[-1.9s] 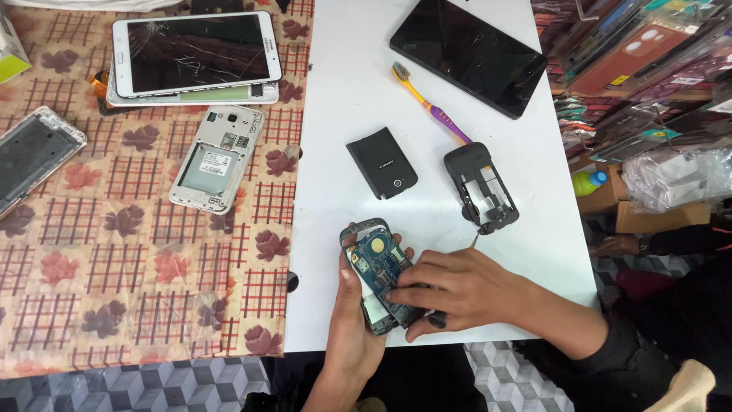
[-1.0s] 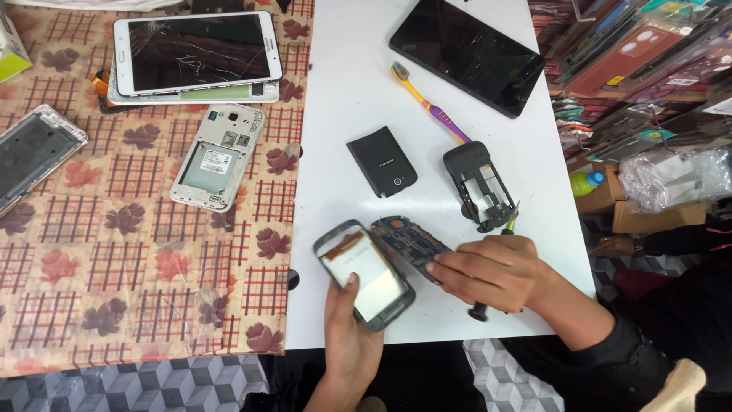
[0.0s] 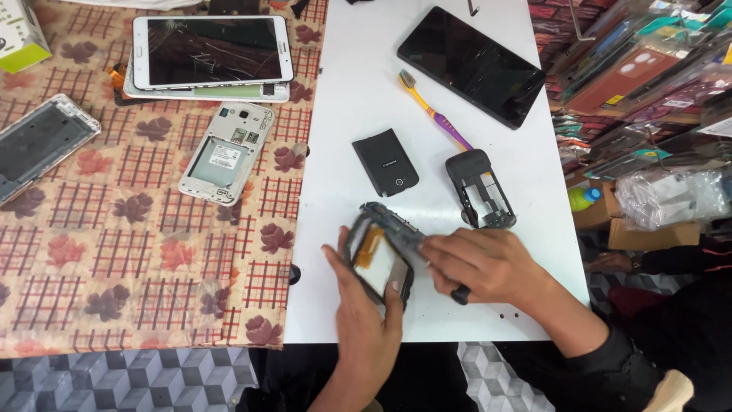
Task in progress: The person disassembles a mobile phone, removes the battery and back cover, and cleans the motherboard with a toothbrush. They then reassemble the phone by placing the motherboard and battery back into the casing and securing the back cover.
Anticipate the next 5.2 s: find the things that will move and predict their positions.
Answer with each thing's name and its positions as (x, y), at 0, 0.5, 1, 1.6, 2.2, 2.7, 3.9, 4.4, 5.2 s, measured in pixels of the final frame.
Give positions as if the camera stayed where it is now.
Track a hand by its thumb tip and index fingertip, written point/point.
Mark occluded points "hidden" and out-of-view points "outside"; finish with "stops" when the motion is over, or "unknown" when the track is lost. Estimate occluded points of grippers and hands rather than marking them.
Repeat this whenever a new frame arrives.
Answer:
blue phone motherboard: (398, 229) (406, 230) (385, 275) (375, 277) (375, 279) (372, 279) (383, 290) (377, 286) (370, 286)
phone front casing with screen: (379, 263) (401, 263) (406, 250) stops
black phone inner frame: (480, 190) (480, 190) (480, 190) (480, 196) (467, 211) stops
yellow and purple toothbrush: (441, 119) (441, 119) (441, 119) (441, 119) (453, 128) (431, 185) (435, 251) (439, 283) (456, 293)
black and green screwdriver: (468, 285) (491, 286) (483, 271) (500, 158) (504, 153) (495, 200) (468, 264) (468, 297) (483, 311)
left hand: (393, 288)/(323, 248) (401, 281)/(357, 230) (339, 263)/(361, 213) (330, 257)/(368, 217) (323, 256)/(371, 219) (322, 252)/(370, 217) (333, 253)/(391, 226) (325, 258)/(378, 225) (318, 260)/(371, 223)
right hand: (437, 260)/(431, 249) (452, 246)/(450, 237) (416, 336)/(415, 314) (471, 167)/(484, 146) (491, 162)/(496, 150) (469, 202)/(454, 184) (442, 255)/(452, 251) (445, 288)/(455, 284) (477, 313)/(465, 310)

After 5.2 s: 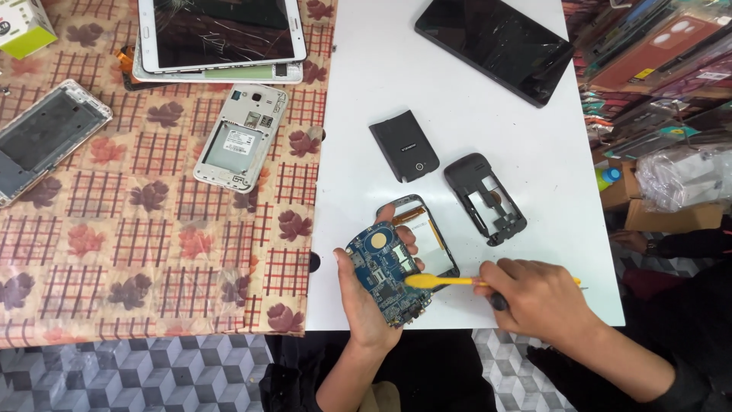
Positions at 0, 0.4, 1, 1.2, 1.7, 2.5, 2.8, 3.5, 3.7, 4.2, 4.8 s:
blue phone motherboard: (388, 274) (391, 275) (395, 276) stops
yellow and purple toothbrush: (476, 282) (455, 305) (462, 260) (449, 287) (446, 284) (466, 305) (478, 301) (438, 379) (435, 379) (436, 368) (465, 348)
black and green screwdriver: (501, 300) (476, 325) (479, 282) (467, 309) (465, 307) (496, 316) (510, 311) (464, 387) (459, 389) (462, 381) (490, 361)
left hand: (335, 247)/(388, 210) (337, 245)/(393, 208) (344, 246)/(399, 214) (344, 246)/(402, 215) (352, 245)/(410, 218) (360, 245)/(418, 221) (359, 245)/(422, 221) (347, 243)/(402, 215) (346, 243)/(404, 215) stops
right hand: (494, 301)/(483, 299) (468, 298)/(477, 294) (473, 294)/(467, 285) (463, 290)/(467, 286) (457, 282)/(464, 277) (480, 307)/(481, 295) (489, 303)/(493, 292) (441, 355)/(426, 325) (437, 351)/(423, 320) (447, 354)/(426, 316) (442, 343)/(434, 318)

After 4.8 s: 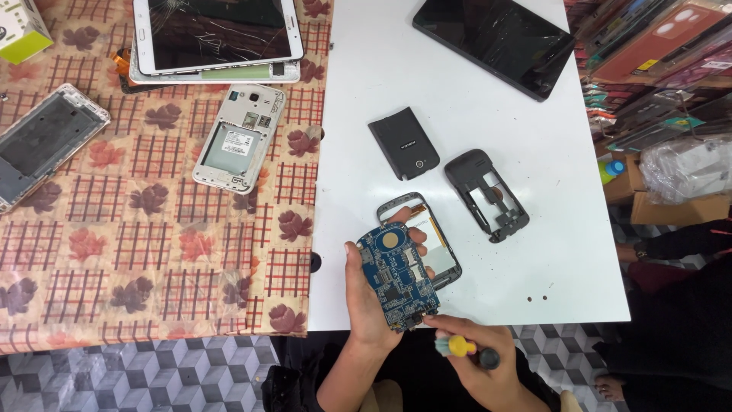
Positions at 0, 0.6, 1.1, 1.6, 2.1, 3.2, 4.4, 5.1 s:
blue phone motherboard: (397, 275) (396, 275) (394, 274) (397, 277) (404, 273) (416, 230) (409, 233) (426, 244)
phone front casing with screen: (424, 237) (424, 237) (424, 237) (424, 237) (424, 237) (424, 237) (407, 238) (422, 246)
yellow and purple toothbrush: (463, 347) (452, 355) (435, 358) (541, 228) (475, 116) (476, 125) stops
black and green screwdriver: (488, 358) (479, 365) (463, 368) (565, 254) (492, 127) (524, 215) (503, 224) (496, 205)
left hand: (346, 242)/(404, 213) (345, 241)/(403, 212) (346, 241)/(403, 213) (343, 244)/(400, 214) (343, 244)/(398, 213) (333, 251)/(356, 208) (357, 254)/(350, 211) (375, 252)/(362, 210)
right hand: (440, 341)/(432, 317) (436, 336)/(431, 315) (438, 334)/(429, 311) (536, 257)/(547, 215) (491, 135)/(477, 105) (448, 269)/(444, 255) (427, 298)/(419, 276) (472, 211)/(480, 152)

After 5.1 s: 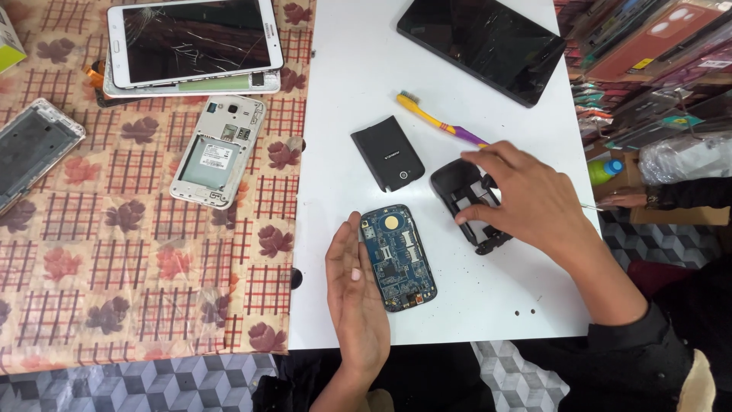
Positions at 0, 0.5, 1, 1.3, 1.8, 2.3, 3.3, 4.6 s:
blue phone motherboard: (397, 257) (397, 257) (397, 257) (397, 257) (397, 257) (397, 257) (411, 308) (387, 274)
phone front casing with screen: (397, 259) (397, 259) (397, 259) (397, 259) (397, 259) (397, 259) (412, 293) (380, 259)
black phone inner frame: (471, 206) (474, 254) (474, 278) (442, 254) (405, 261) (407, 266) (413, 287) (381, 253)
black and green screwdriver: (483, 216) (479, 203) (476, 228) (479, 208) (480, 206) (481, 210) (450, 244) (455, 266)
left hand: (359, 265)/(347, 222) (361, 266)/(348, 225) (366, 266)/(350, 224) (363, 264)/(354, 221) (359, 262)/(353, 221) (372, 266)/(356, 220) (396, 271)/(394, 234) (374, 267)/(389, 258)
right hand: (459, 221)/(467, 161) (455, 244)/(450, 199) (465, 270)/(453, 233) (439, 237)/(432, 198) (399, 238)/(392, 206) (403, 254)/(409, 215) (420, 273)/(410, 232) (416, 279)/(423, 249)

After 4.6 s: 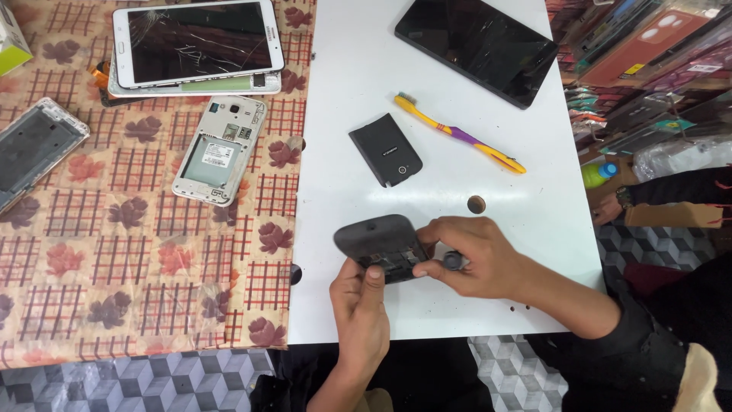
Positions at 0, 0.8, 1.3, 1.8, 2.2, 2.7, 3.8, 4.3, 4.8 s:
blue phone motherboard: (389, 261) (387, 257) (355, 229) (367, 234) (380, 238) (390, 274) hidden hidden hidden
phone front casing with screen: (382, 250) (379, 246) (341, 225) (358, 225) (367, 229) (391, 254) (391, 257) (389, 255) (391, 249)
black phone inner frame: (382, 247) (379, 246) (340, 225) (359, 225) (367, 228) (391, 247) (387, 231) (387, 230) (391, 226)
black phone back cover: (385, 150) (385, 150) (411, 191) (439, 211) (449, 223) (445, 278) (400, 275) (395, 273) (394, 269)
black and green screwdriver: (454, 261) (490, 219) (466, 203) (479, 198) (511, 186) (511, 212) (492, 235) (490, 239) (491, 259)
left hand: (375, 262)/(390, 254) (360, 261)/(378, 243) (345, 252)/(337, 220) (351, 251)/(353, 219) (349, 252)/(357, 220) (364, 258)/(384, 239) (350, 261)/(375, 234) (356, 262)/(375, 234) (354, 261)/(387, 240)
right hand: (416, 274)/(423, 244) (447, 240)/(446, 212) (410, 236)/(406, 187) (455, 272)/(415, 195) (466, 267)/(421, 197) (455, 322)/(429, 254) (405, 322)/(388, 265) (397, 318)/(386, 267) (378, 308)/(380, 259)

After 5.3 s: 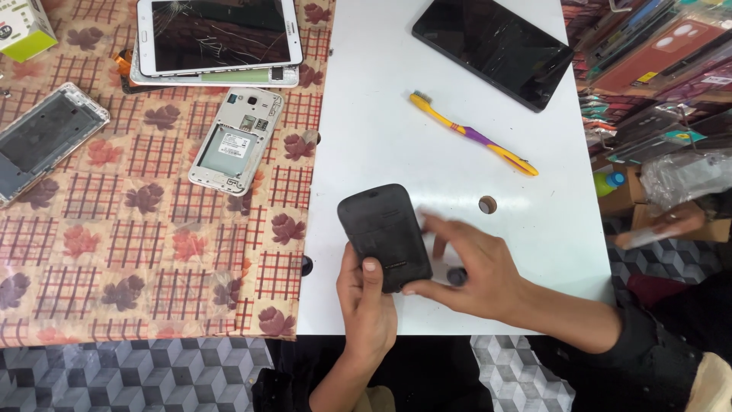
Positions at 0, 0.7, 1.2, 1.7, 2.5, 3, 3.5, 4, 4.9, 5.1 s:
phone front casing with screen: (384, 238) (412, 256) (435, 282) (391, 261) (400, 257) (398, 258) (393, 259) (404, 271) stops
black phone inner frame: (380, 220) (412, 245) (436, 269) (380, 239) (390, 232) (389, 232) (384, 235) (397, 240) (401, 268) (399, 268)
black phone back cover: (390, 254) (412, 267) (436, 293) (400, 275) (410, 273) (408, 275) (402, 274) (412, 285) (413, 177) (413, 188)
black and green screwdriver: (457, 276) (476, 268) (499, 273) (535, 226) (524, 120) (474, 125) stops
left hand: (366, 261)/(382, 232) (396, 271)/(403, 252) (428, 280)/(426, 277) (362, 251)/(380, 221) (380, 250)/(385, 214) (379, 252)/(383, 215) (353, 241)/(389, 218) (363, 242)/(395, 214) (359, 241)/(384, 209) (356, 242)/(382, 210)
right hand: (406, 292)/(423, 207) (431, 280)/(439, 241) (449, 276)/(449, 255) (529, 243)/(495, 209) (515, 128)/(511, 114) (498, 137)/(488, 124) (436, 323)/(408, 270) (424, 316)/(414, 298) (431, 210)/(399, 189) (427, 225)/(426, 181)

